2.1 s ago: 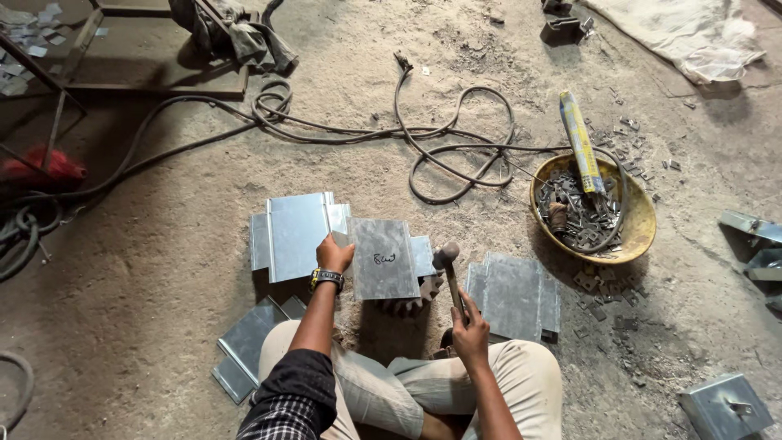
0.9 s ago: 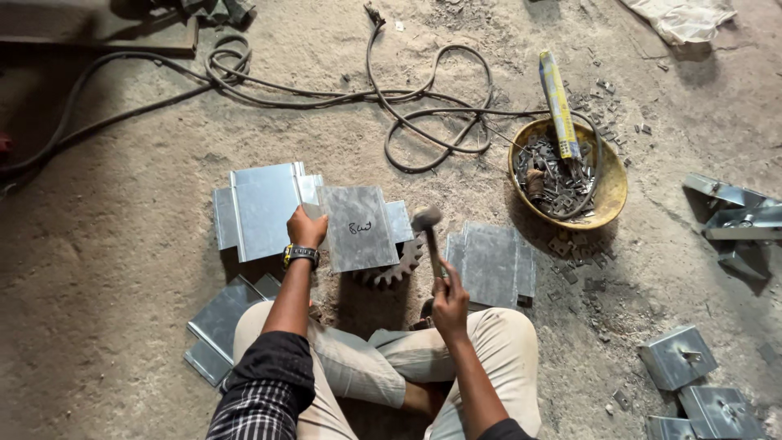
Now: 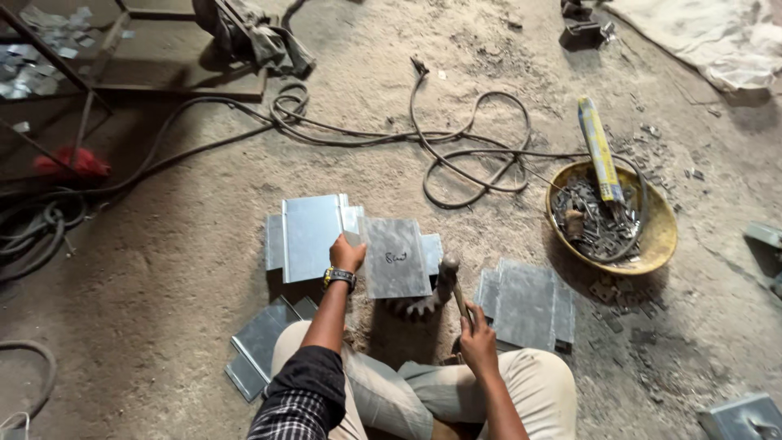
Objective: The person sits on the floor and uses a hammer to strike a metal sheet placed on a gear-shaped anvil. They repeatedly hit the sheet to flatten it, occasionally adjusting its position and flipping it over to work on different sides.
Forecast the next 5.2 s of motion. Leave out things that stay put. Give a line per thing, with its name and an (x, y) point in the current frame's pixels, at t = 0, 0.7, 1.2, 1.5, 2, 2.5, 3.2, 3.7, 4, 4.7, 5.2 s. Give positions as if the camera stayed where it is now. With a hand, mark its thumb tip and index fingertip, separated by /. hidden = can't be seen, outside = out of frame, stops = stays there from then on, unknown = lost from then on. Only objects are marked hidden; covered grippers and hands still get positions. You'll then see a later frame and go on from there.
hammer with wooden handle: (457, 292) (459, 294) (465, 285) (474, 285) (462, 293) (471, 286) (469, 287) (462, 294) (460, 294) (461, 294) (471, 280)
tabbed metal sheet with handwriting on one side: (396, 258) (401, 260) (405, 269) (402, 286) (401, 290) (401, 296) (401, 298) (402, 296) (403, 296) (401, 292) (397, 291)
left hand: (367, 244)/(351, 237) (370, 246)/(353, 240) (375, 255)/(361, 247) (370, 271)/(358, 262) (370, 275)/(354, 263) (368, 281)/(351, 272) (366, 284)/(353, 276) (370, 282)/(355, 273) (370, 281)/(353, 271) (367, 276)/(353, 268) (363, 273)/(347, 264)
right hand: (465, 320)/(468, 304) (465, 313)/(471, 293) (467, 303)/(472, 284) (473, 304)/(478, 286) (462, 309)/(466, 288) (472, 305)/(475, 285) (472, 305)/(473, 286) (464, 310)/(463, 294) (461, 309)/(462, 293) (461, 306)/(462, 287) (472, 300)/(474, 282)

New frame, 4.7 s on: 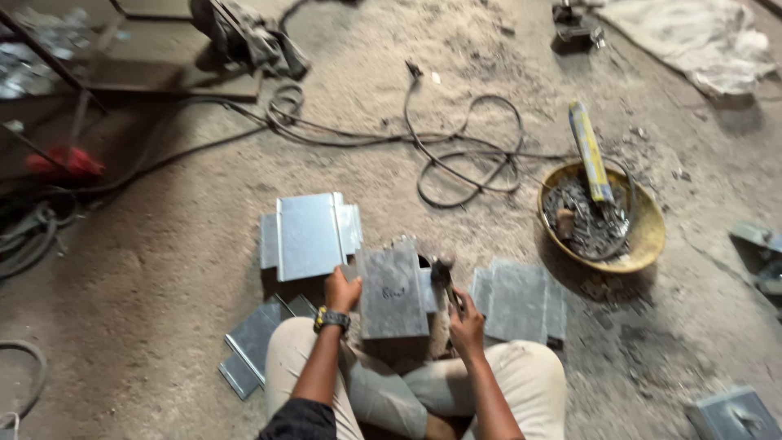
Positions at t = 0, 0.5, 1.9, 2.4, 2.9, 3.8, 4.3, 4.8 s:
hammer with wooden handle: (452, 293) (461, 279) (450, 296) (455, 289) (450, 294) (456, 295) (444, 292) (449, 284)
tabbed metal sheet with handwriting on one side: (393, 292) (389, 291) (390, 287) (391, 286) (389, 281) (382, 270) stops
left hand: (360, 276)/(346, 268) (356, 273)/(341, 264) (360, 270)/(340, 258) (359, 268)/(341, 257) (358, 268)/(338, 258) (349, 257)/(331, 250) (352, 260)/(334, 250) (353, 263)/(338, 255)
right hand: (452, 305)/(453, 287) (462, 298)/(464, 281) (451, 308)/(452, 299) (453, 305)/(457, 293) (454, 317)/(455, 302) (457, 313)/(461, 301) (447, 310)/(451, 297) (452, 306)/(457, 297)

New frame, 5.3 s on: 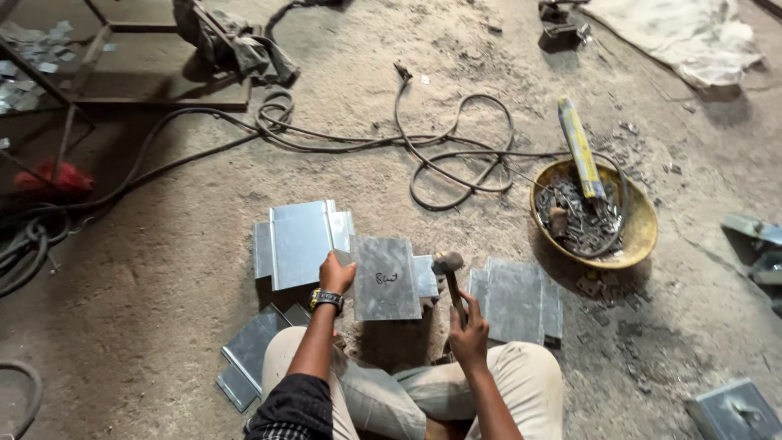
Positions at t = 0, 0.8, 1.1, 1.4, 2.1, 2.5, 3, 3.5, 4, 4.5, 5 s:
hammer with wooden handle: (453, 288) (452, 295) (458, 288) (459, 289) (469, 286) (460, 291) (454, 282) (460, 279) (455, 284) (460, 282) (450, 286)
tabbed metal sheet with handwriting on one side: (386, 279) (394, 278) (396, 276) (397, 278) (399, 286) (398, 294) (396, 288) (395, 285) (395, 300) (405, 304) (406, 300)
left hand: (357, 264)/(340, 256) (365, 263)/(344, 251) (365, 263)/(346, 253) (366, 264)/(344, 253) (367, 273)/(351, 263) (365, 280)/(348, 273) (363, 272)/(343, 262) (363, 274)/(344, 265) (360, 292)/(349, 286) (372, 292)/(358, 282) (373, 290)/(359, 284)
right hand: (457, 312)/(462, 295) (452, 315)/(460, 301) (459, 307)/(465, 297) (465, 302)/(467, 293) (471, 302)/(473, 291) (464, 306)/(467, 294) (458, 298)/(461, 281) (459, 300)/(463, 283) (461, 304)/(463, 287) (465, 301)/(465, 286) (456, 302)/(455, 290)

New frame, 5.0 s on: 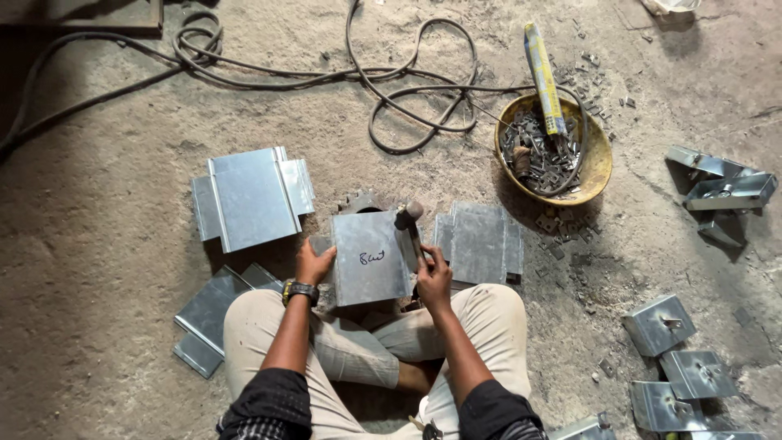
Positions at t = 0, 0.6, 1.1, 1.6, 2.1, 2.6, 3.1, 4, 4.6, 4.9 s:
hammer with wooden handle: (417, 242) (423, 237) (415, 239) (429, 234) (433, 235) (425, 237) (415, 246) (427, 242) (431, 273) (431, 284)
tabbed metal sheet with handwriting on one side: (370, 257) (372, 259) (371, 262) (367, 256) (354, 211) (355, 220) (349, 228) (346, 237) (366, 221) (374, 237)
left hand: (335, 249)/(319, 242) (337, 252)/(321, 244) (335, 252)/(321, 243) (330, 248)/(313, 239) (318, 207)/(297, 203) (317, 213)/(293, 204) (314, 214)/(290, 205) (307, 235)/(292, 229) (336, 262)/(345, 240) (351, 280)/(361, 259)
right hand: (423, 258)/(422, 246) (419, 256)/(424, 243) (418, 257)/(418, 246) (427, 255)/(432, 249) (431, 257)/(438, 247) (424, 256)/(428, 248) (418, 260)/(420, 252) (426, 256)/(432, 249) (425, 264)/(430, 264) (423, 271)/(433, 272)

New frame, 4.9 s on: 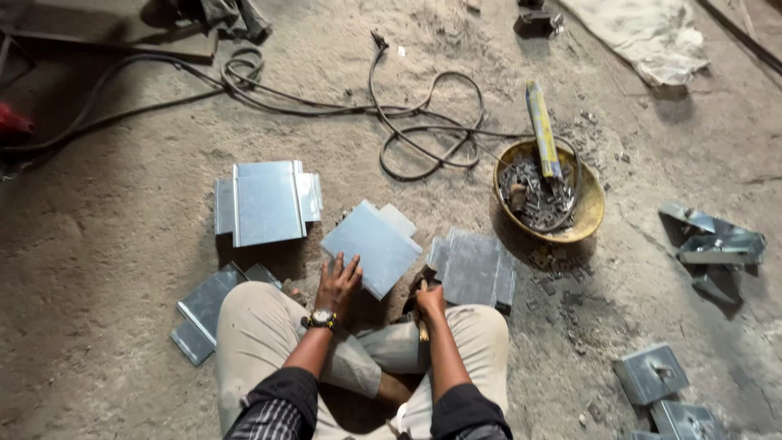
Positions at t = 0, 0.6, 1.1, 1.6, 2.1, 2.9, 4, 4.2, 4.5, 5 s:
hammer with wooden handle: (423, 299) (420, 294) (420, 300) (421, 295) (422, 273) (422, 219) (415, 236) (419, 233) (405, 235) (399, 239)
tabbed metal sheet with handwriting on one side: (371, 248) (365, 245) (358, 252) (358, 249) (356, 248) (357, 246) (356, 235) stops
left hand: (346, 286)/(357, 268) (346, 268)/(337, 272) (324, 250)/(311, 240) (327, 250)/(302, 226) (362, 271)/(364, 220) (362, 270)/(363, 221) (363, 259)/(359, 215) stops
right hand: (416, 286)/(426, 289) (410, 285)/(425, 285) (411, 288)/(426, 290) (411, 286)/(426, 288) (417, 271)/(425, 266) (416, 246)/(424, 224) (415, 261)/(420, 242) (424, 264)/(426, 237) (405, 258)/(409, 233) (406, 262)/(406, 240)

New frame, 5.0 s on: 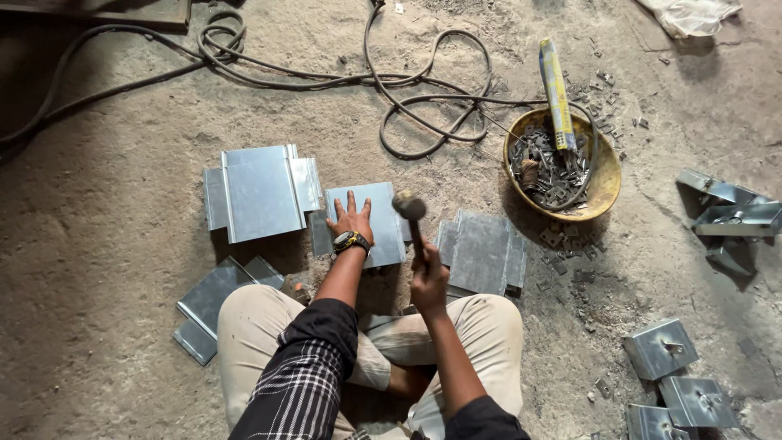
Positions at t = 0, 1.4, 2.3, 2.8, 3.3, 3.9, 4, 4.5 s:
hammer with wooden handle: (415, 236) (414, 241) (413, 242) (412, 246) (415, 244) (426, 253) (419, 253) (416, 250)
tabbed metal sheet with handwriting on one side: (364, 226) (366, 222) (364, 212) (361, 208) (357, 206) (358, 205) (361, 208) (364, 218)
right hand: (423, 260)/(423, 237) (416, 259)/(419, 239) (416, 262)/(417, 246) (414, 268)/(415, 252) (418, 269)/(420, 253) (426, 272)/(432, 258) (419, 272)/(423, 258) (419, 272)/(424, 254)

